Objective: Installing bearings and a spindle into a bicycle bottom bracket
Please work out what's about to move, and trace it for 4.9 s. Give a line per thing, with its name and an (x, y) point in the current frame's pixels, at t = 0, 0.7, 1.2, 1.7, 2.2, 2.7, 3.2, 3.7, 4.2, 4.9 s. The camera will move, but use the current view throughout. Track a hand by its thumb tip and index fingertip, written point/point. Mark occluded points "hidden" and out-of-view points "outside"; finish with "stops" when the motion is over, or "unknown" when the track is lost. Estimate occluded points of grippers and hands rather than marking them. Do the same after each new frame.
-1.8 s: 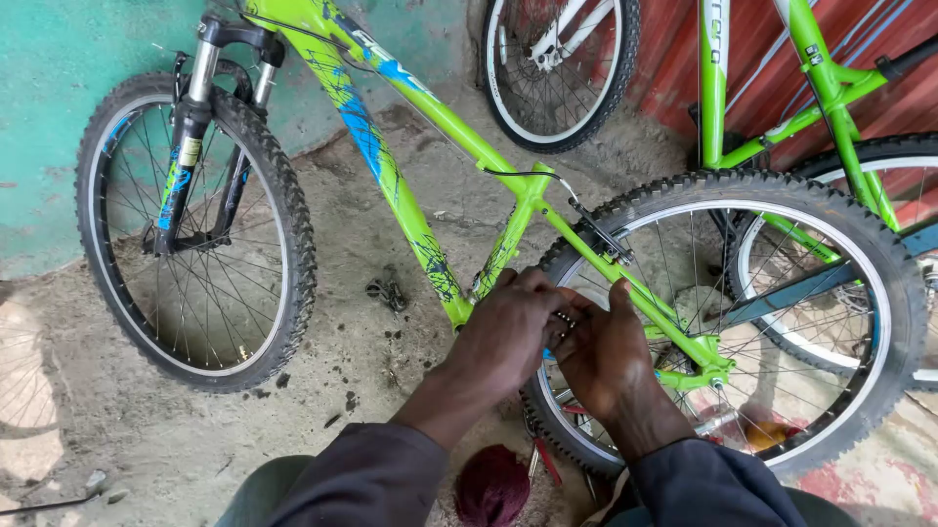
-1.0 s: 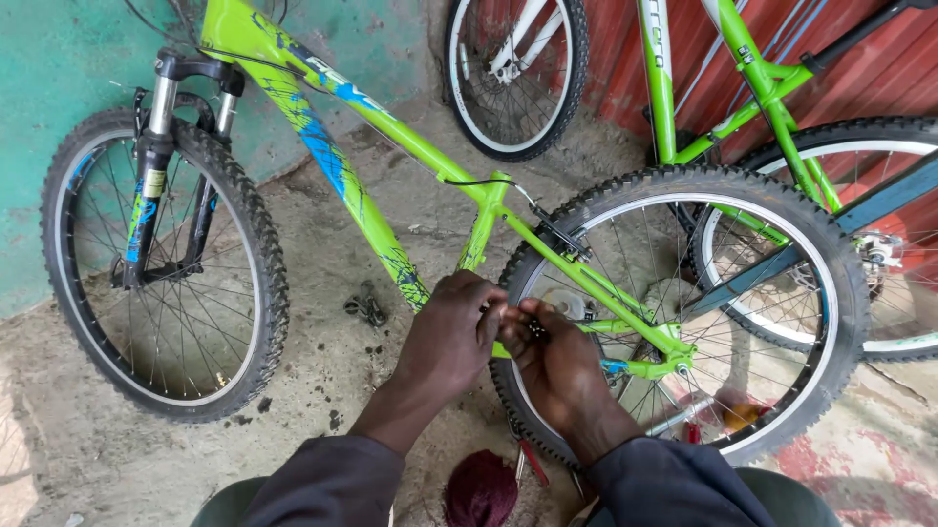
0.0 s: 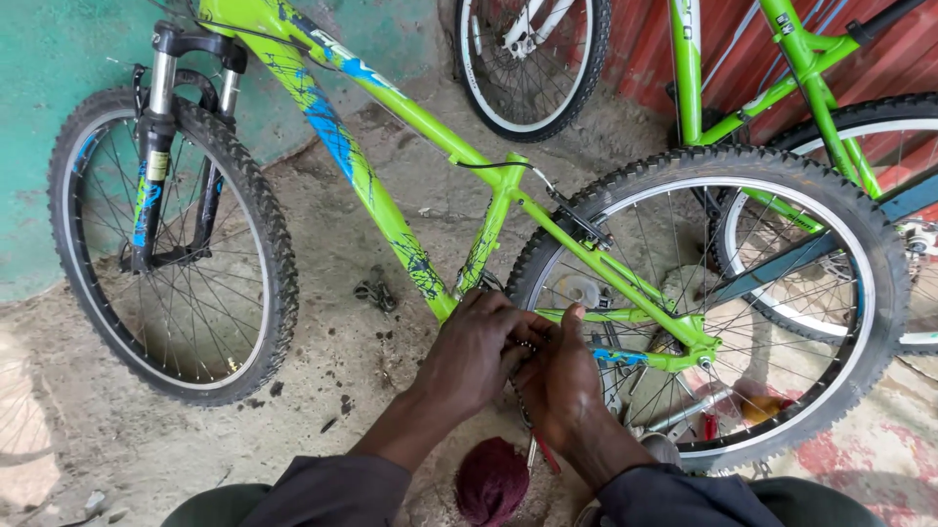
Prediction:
dark steel bottom bracket spindle: hidden hidden hidden hidden hidden hidden (814, 494) (837, 514) outside (445, 313)
caged ball bearing ring: (528, 348) (522, 348) (537, 332) (553, 317) (568, 303) hidden hidden hidden hidden hidden
left hand: (518, 347)/(533, 325) (505, 340)/(514, 338) (526, 357)/(525, 365) (517, 354)/(532, 352) (529, 293)/(521, 269) (642, 366)/(637, 352) (862, 436)/(847, 436) (777, 491)/(767, 477) (824, 415)/(820, 433) (450, 278)/(482, 268)
right hand: (581, 303)/(514, 317) (563, 300)/(498, 313) (562, 296)/(502, 322) (561, 289)/(508, 321) (579, 279)/(558, 283) (928, 375)/(913, 359) outside/(859, 522) (702, 513)/outside outside (513, 266)/(502, 279)

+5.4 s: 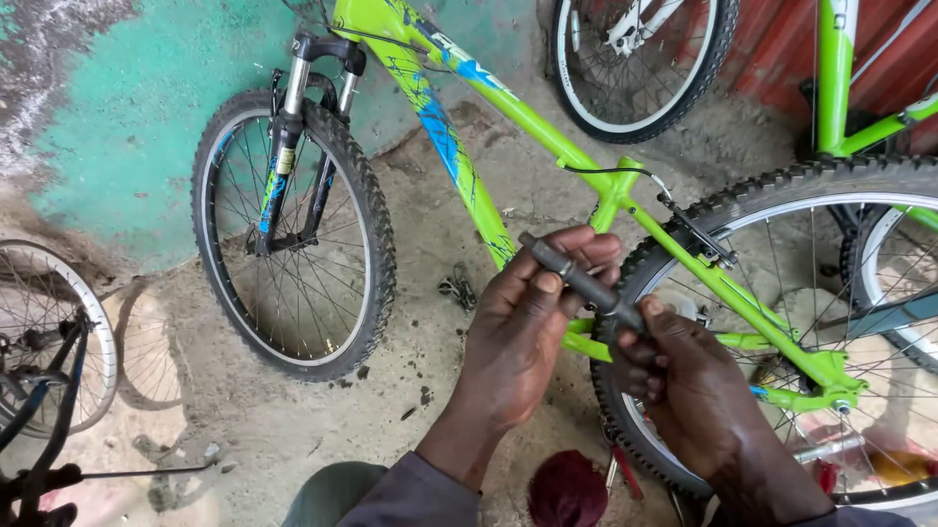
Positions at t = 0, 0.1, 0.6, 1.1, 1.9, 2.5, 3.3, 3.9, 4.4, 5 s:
dark steel bottom bracket spindle: (583, 283) (610, 287) (654, 292) (655, 285) (656, 296) (667, 301) (548, 265) (597, 301) outside hidden
left hand: (553, 279)/(589, 236) (578, 284)/(602, 248) (604, 299)/(608, 275) (595, 294)/(593, 268) (595, 295)/(596, 269) (614, 309)/(609, 281) (520, 244)/(544, 235) (601, 300)/(599, 322) outside outside
right hand: (646, 303)/(647, 335) (669, 297)/(666, 330) (721, 293)/(702, 334) (726, 303)/(702, 289) (668, 318)/(669, 304) (719, 295)/(682, 321) (735, 286)/(712, 287) (935, 304)/(906, 294) outside outside

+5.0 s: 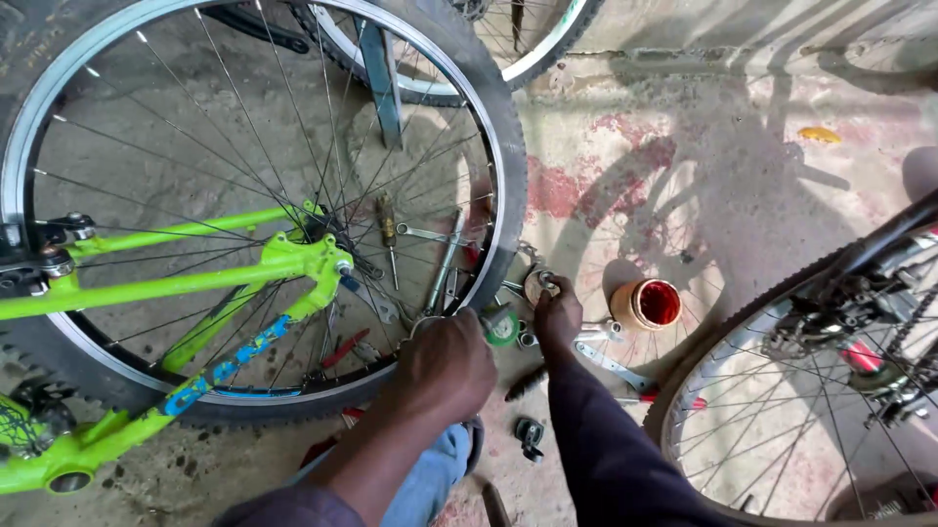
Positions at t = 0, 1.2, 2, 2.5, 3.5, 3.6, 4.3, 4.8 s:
silver threaded bearing cup: (547, 281) hidden outside outside outside outside outside outside
left hand: (481, 353)/(471, 349) (480, 294)/(467, 293) outside outside outside outside outside outside
right hand: (550, 293)/(552, 284) (535, 276)/(537, 289) unknown

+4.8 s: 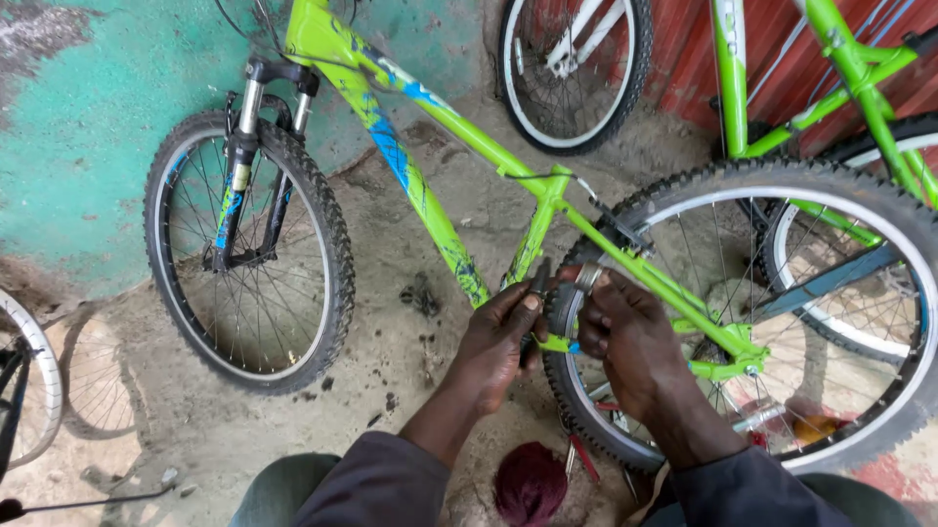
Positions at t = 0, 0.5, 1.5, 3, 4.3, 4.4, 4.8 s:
dark steel bottom bracket spindle: (535, 297) (493, 340) (494, 291) (504, 301) (548, 307) (547, 308) (542, 316)
silver threaded bearing cup: (588, 277) (561, 298) (543, 313) hidden (564, 303) (562, 303) (555, 312)
left hand: (531, 305)/(553, 296) (493, 346)/(499, 346) (503, 285)/(491, 296) (543, 286)/(534, 286) (551, 316)/(550, 276) (553, 319)/(551, 278) (566, 318)/(569, 281)
right hand: (595, 285)/(559, 278) (572, 305)/(544, 302) (553, 316)/(534, 312) (565, 310)/(568, 286) (574, 316)/(577, 284) (569, 314)/(574, 286) (547, 309)/(556, 297)

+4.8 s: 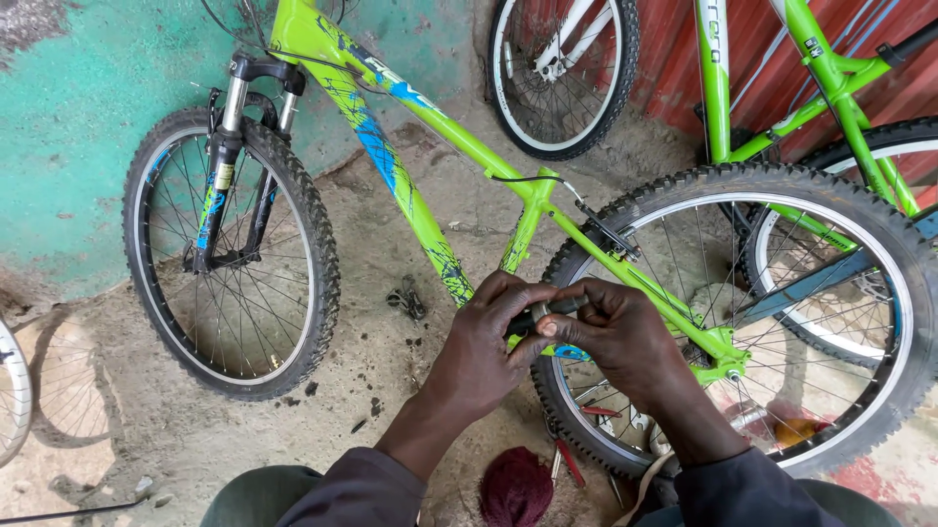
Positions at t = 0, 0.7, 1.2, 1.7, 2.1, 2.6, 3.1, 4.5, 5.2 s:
dark steel bottom bracket spindle: (528, 319) (479, 270) (514, 299) (492, 314) (497, 302) (508, 308) (494, 290) (471, 353) hidden
silver threaded bearing cup: (541, 315) (574, 293) (547, 305) (566, 291) (536, 295) (557, 299) (569, 297) (572, 297) (578, 299)
left hand: (552, 321)/(555, 284) (473, 265)/(472, 257) (522, 301)/(519, 290) (522, 296)/(517, 273) (554, 311)/(542, 266) (562, 323)/(553, 288) (529, 292)/(528, 264) (467, 364)/(465, 365) (475, 354)/(457, 348)
right hand: (534, 312)/(542, 300) (580, 292)/(576, 300) (551, 307)/(546, 307) (588, 278)/(536, 293) (559, 298)/(546, 297) (579, 286)/(571, 318) (594, 281)/(571, 314) (587, 290)/(553, 294) (598, 286)/(555, 294)

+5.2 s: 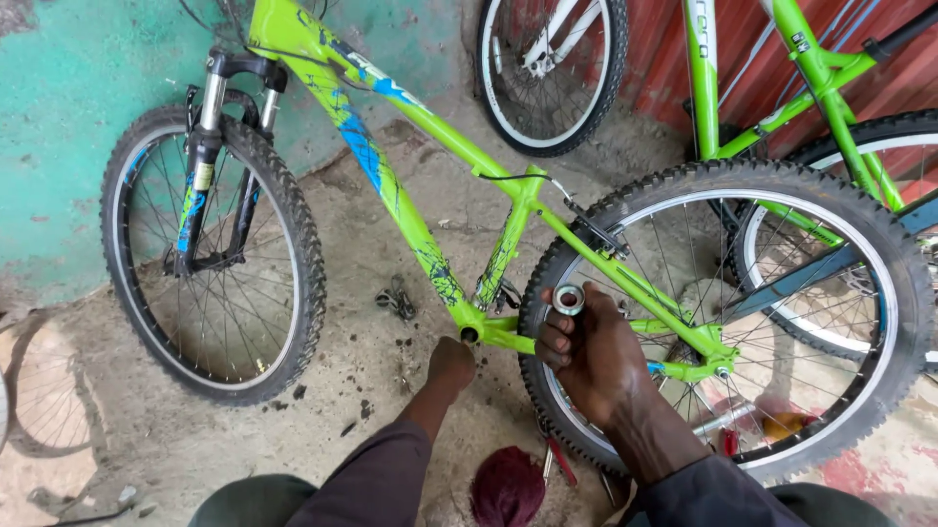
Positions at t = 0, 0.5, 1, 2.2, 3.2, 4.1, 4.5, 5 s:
silver threaded bearing cup: (567, 299) (535, 323) hidden hidden hidden hidden hidden hidden
left hand: (466, 353)/(448, 347) (451, 330)/(439, 329) (509, 353)/(515, 332) (452, 359)/(464, 388) (433, 306)/(420, 337) (447, 319)/(431, 340) (446, 319)/(433, 349) (456, 331)/(438, 342)
right hand: (587, 285)/(544, 294) (554, 315)/(514, 324) (530, 349)/(509, 367) (541, 296)/(513, 311) (466, 380)/(483, 349) (465, 389)/(478, 346) (451, 395)/(478, 346) (452, 391)/(472, 338)

